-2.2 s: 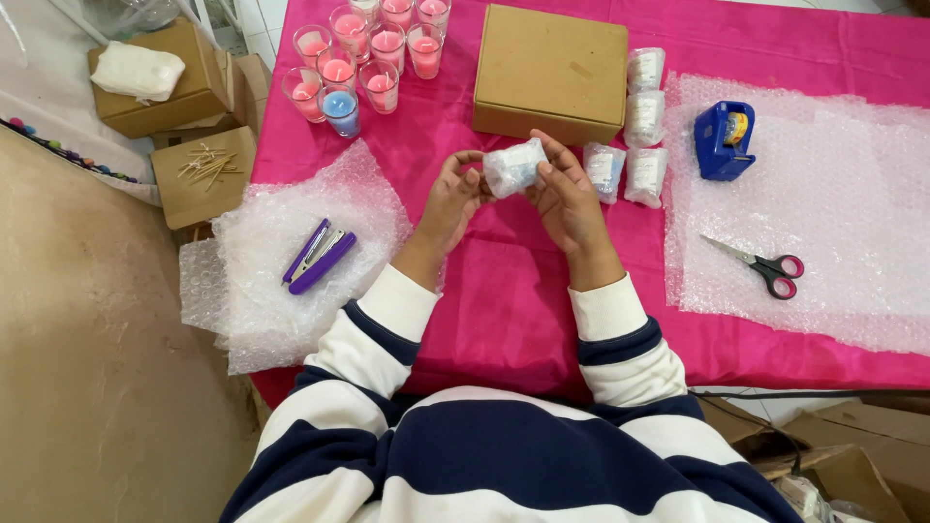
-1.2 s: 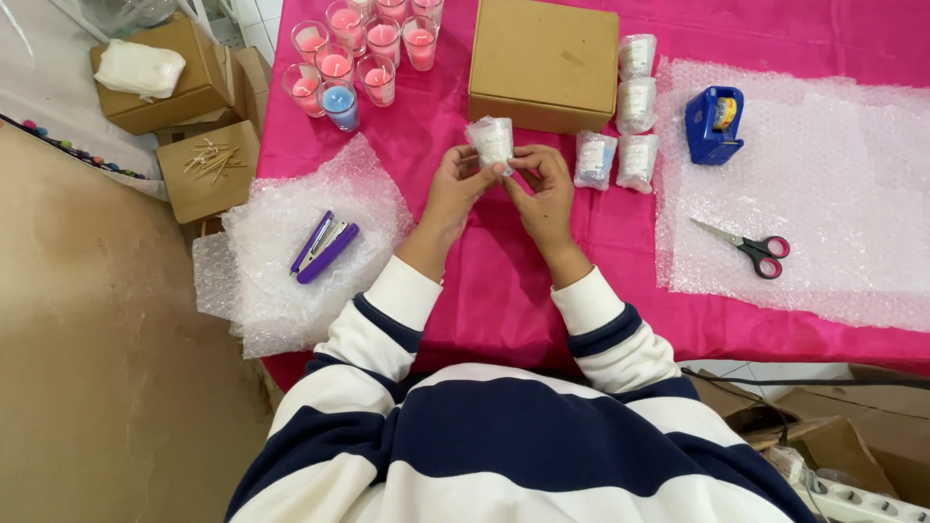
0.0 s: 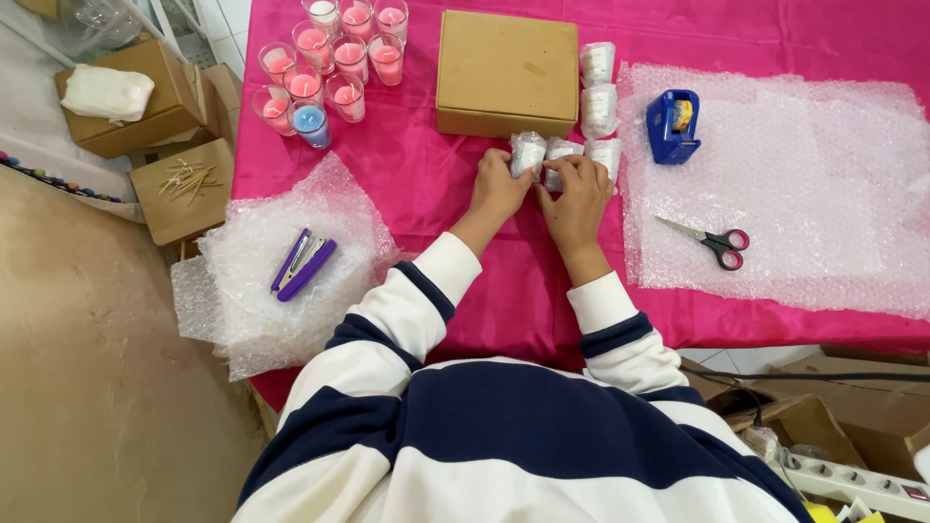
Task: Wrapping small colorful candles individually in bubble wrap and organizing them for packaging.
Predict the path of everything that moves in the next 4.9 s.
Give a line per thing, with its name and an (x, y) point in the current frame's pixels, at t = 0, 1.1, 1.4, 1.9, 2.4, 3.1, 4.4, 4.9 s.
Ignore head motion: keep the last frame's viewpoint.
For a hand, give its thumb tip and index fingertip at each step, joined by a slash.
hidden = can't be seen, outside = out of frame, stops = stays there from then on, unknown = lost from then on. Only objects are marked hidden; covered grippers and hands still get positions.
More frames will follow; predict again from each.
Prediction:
purple stapler: (304, 264) (304, 264) (306, 262) (303, 259) (247, 250) (291, 278) stops
small bubble wrap sheet: (323, 225) (323, 225) (323, 225) (323, 225) (317, 215) (451, 202) (482, 247) (522, 218)
left hand: (531, 171)/(506, 157) (410, 239)/(401, 204) (327, 283)/(293, 245) (322, 280)/(287, 249) (262, 253)/(231, 235) (364, 269)/(310, 213) (428, 210)/(431, 210) (457, 219)/(454, 222)
right hand: (541, 185)/(547, 166) (464, 223)/(464, 204) (406, 269)/(396, 252) (350, 260)/(351, 236) (367, 218)/(368, 189) (504, 181)/(513, 160) (547, 215)/(551, 214) (606, 187)/(603, 193)

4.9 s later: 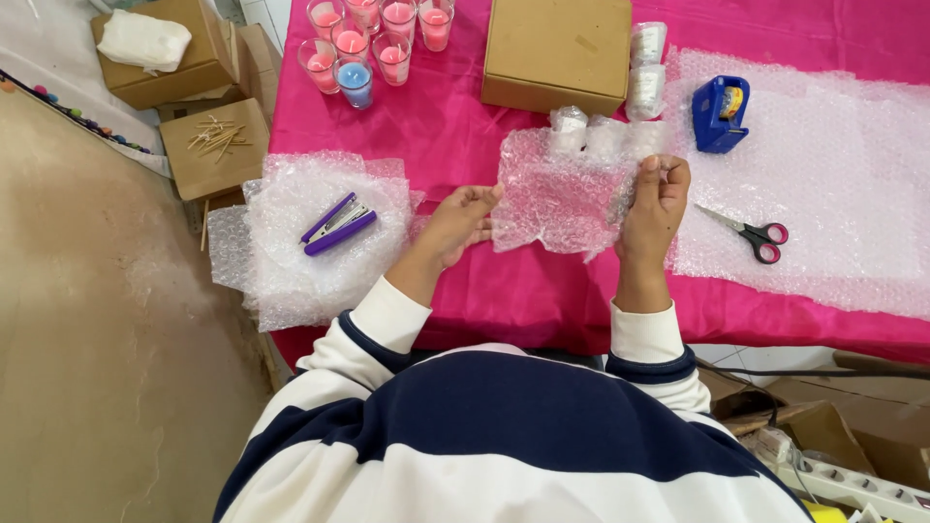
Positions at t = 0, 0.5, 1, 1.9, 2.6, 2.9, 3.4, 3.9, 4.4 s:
small bubble wrap sheet: (567, 189) (574, 177) (566, 173) (573, 207) (504, 217) (511, 197) (498, 184) stops
left hand: (500, 186)/(492, 192) (505, 194)/(507, 201) (480, 180)/(488, 190) (486, 200)/(521, 246) (477, 199)/(477, 183) (469, 187)/(465, 161) (458, 163)/(447, 132) (372, 107)/(344, 45) (369, 97)/(338, 62)
right hand: (659, 161)/(654, 167) (681, 170)/(674, 175) (672, 167)/(667, 172) (635, 218)/(624, 210) (551, 224)/(569, 188) (556, 216)/(576, 176) (549, 208)/(569, 167) (572, 203)/(581, 177) (568, 208)/(575, 188)

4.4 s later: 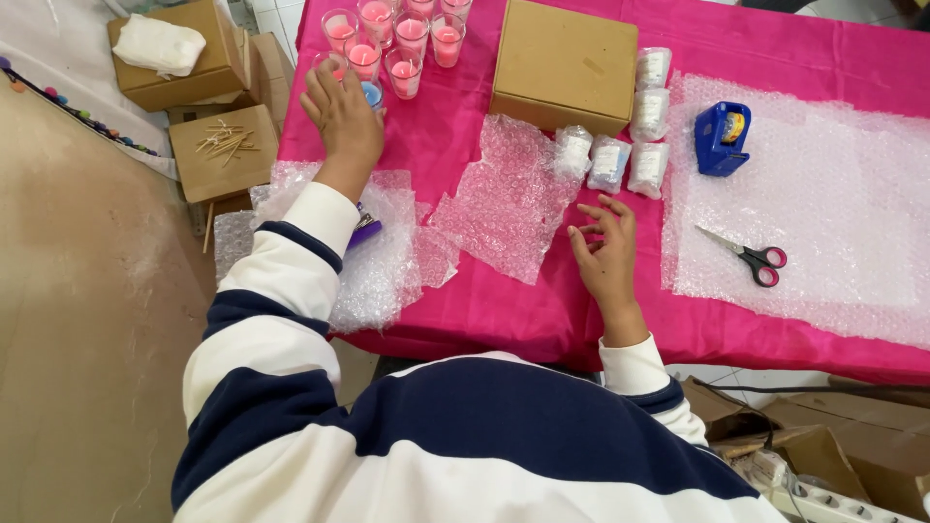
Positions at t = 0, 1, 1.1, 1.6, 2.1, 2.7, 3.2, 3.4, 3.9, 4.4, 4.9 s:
small bubble wrap sheet: (507, 199) (507, 199) (508, 201) (508, 191) (517, 175) stops
blue candle in glass: (369, 97) (532, 206) (552, 201) (560, 202) (515, 220) (514, 224) (512, 224) (514, 223) (513, 222) (510, 224) (507, 227)
left hand: (380, 110)/(352, 76) (520, 232)/(531, 154) (511, 237)/(516, 173) (489, 247)/(496, 184) (486, 221)/(500, 168) (482, 205)/(501, 170) (479, 187)/(508, 172) (503, 234)/(509, 196) (502, 231)/(506, 205) (503, 229)/(508, 204) (507, 253)/(508, 209)
right hand: (573, 227)/(580, 208) (548, 219)/(544, 198) (564, 210)/(565, 192) (555, 218)/(575, 186) (515, 234)/(520, 201) (518, 239)/(519, 207) (515, 240)/(518, 209) (513, 239)/(517, 208) (510, 267)/(517, 248) (519, 240)/(518, 236) (515, 242)/(525, 236)

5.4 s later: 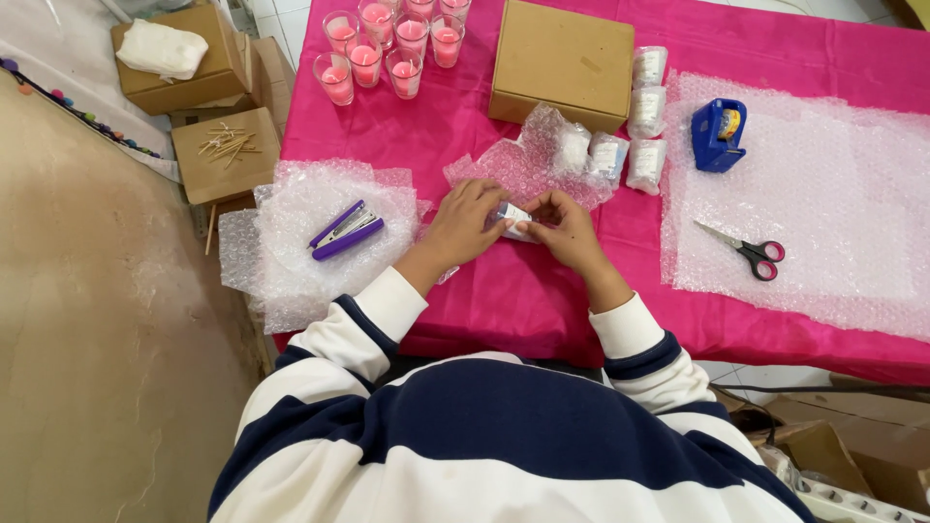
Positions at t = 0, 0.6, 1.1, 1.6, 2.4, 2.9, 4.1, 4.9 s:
small bubble wrap sheet: (526, 173) (525, 173) (522, 175) (535, 180) (519, 196) (524, 201) (519, 218) (521, 216)
left hand: (508, 224)/(510, 197) (506, 234)/(513, 215) (511, 228)/(514, 210) (511, 224)/(516, 203) (502, 219)/(508, 197) (506, 217)/(513, 194) (505, 204)/(521, 176) (497, 197)/(510, 195)
right hand: (518, 229)/(526, 210) (521, 218)/(529, 201) (549, 154)/(579, 117) (560, 148)/(573, 139) (535, 206)/(544, 197) (525, 216)/(549, 197) (533, 230)/(537, 202) (545, 244)/(541, 208)

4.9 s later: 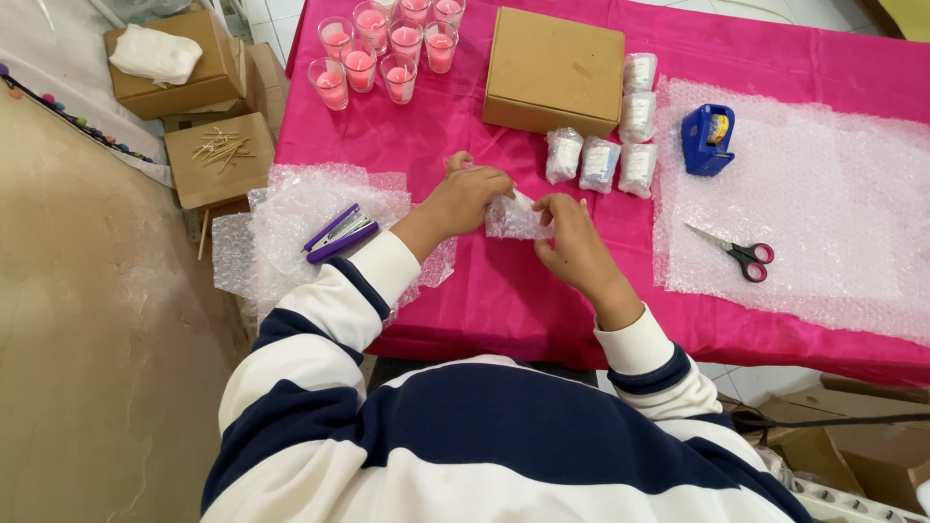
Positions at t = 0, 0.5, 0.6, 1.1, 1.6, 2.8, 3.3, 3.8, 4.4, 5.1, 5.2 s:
small bubble wrap sheet: (516, 216) (518, 201) (518, 200) (518, 207) (521, 211) (518, 209) (517, 209) (519, 203) (524, 199) (520, 191) (519, 190)
blue candle in glass: (513, 215) (515, 202) (515, 202) (514, 209) (518, 211) (515, 211) (515, 211) (518, 204) (523, 200) (520, 191) (519, 190)
left hand: (491, 198)/(505, 196) (502, 187)/(515, 176) (501, 184)/(513, 177) (506, 233)/(509, 192) (507, 214)/(514, 195) (502, 209)/(511, 196) (506, 214)/(511, 199) (507, 222)/(520, 188) (513, 202)/(522, 189) (514, 191)/(513, 183) (514, 192)/(513, 185)
right hand: (540, 244)/(535, 208) (526, 217)/(528, 191) (527, 216)/(528, 191) (522, 225)/(527, 200) (530, 220)/(529, 202) (530, 222)/(527, 199) (540, 218)/(523, 199) (542, 205)/(530, 196) (538, 200)/(529, 189) (531, 208)/(524, 189) (532, 206)/(524, 191)

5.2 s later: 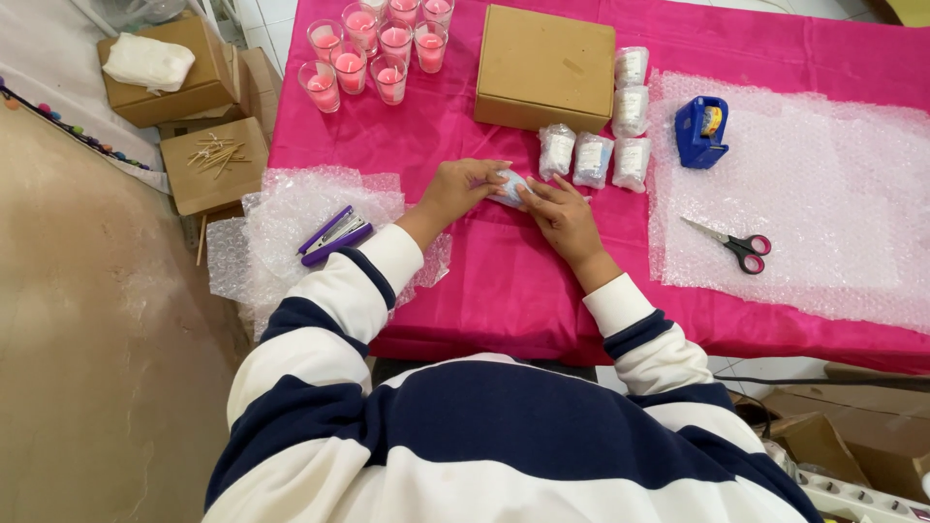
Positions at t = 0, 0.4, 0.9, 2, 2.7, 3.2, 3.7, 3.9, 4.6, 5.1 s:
small bubble wrap sheet: (510, 189) (511, 188) (512, 191) (525, 150) (523, 145) (526, 146) (527, 146) (527, 145) (533, 143) (515, 105)
blue candle in glass: (510, 189) (511, 188) (517, 189) (515, 159) (515, 154) (516, 157) (516, 157) (517, 155) (523, 153) (510, 114)
left hand: (505, 191)/(505, 183) (510, 186)/(509, 177) (525, 174)/(516, 164) (510, 160)/(514, 170) (507, 155)/(514, 165) (509, 160)/(521, 162) (507, 159)/(521, 161) (510, 155)/(517, 164) (517, 154)/(522, 162) (502, 115)/(515, 126)
right hand: (524, 204)/(515, 190) (517, 207)/(516, 185) (547, 200)/(534, 191) (743, 133)/(752, 126) (720, 128)/(723, 133) (728, 132)/(736, 134) (724, 148)/(734, 147) (728, 146)/(730, 148) (721, 146)/(722, 150) (715, 152)/(715, 152)

